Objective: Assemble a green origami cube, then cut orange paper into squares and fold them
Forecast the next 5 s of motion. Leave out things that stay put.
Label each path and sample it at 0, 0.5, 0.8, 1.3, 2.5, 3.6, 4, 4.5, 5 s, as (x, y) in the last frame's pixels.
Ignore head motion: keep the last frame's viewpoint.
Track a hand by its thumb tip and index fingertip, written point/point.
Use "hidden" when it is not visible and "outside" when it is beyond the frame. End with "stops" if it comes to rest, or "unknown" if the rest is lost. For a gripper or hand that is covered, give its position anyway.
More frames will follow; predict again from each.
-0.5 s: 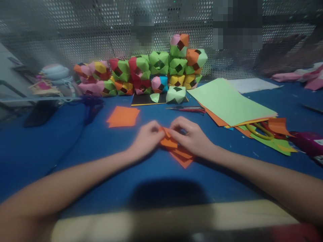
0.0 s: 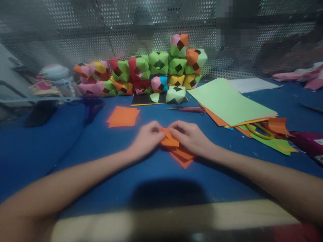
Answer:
left hand: (164, 134)/(161, 135) (167, 136)/(163, 135) (169, 132)/(166, 134) (166, 128)/(168, 131) (166, 134)/(162, 133) (167, 131)/(168, 131) (166, 128)/(169, 131) (164, 128)/(167, 130) (167, 131)/(170, 135)
right hand: (171, 130)/(168, 134) (171, 130)/(172, 136) (171, 129)/(173, 137) (171, 131)/(171, 137) (174, 130)/(174, 132) (171, 131)/(172, 135) stops

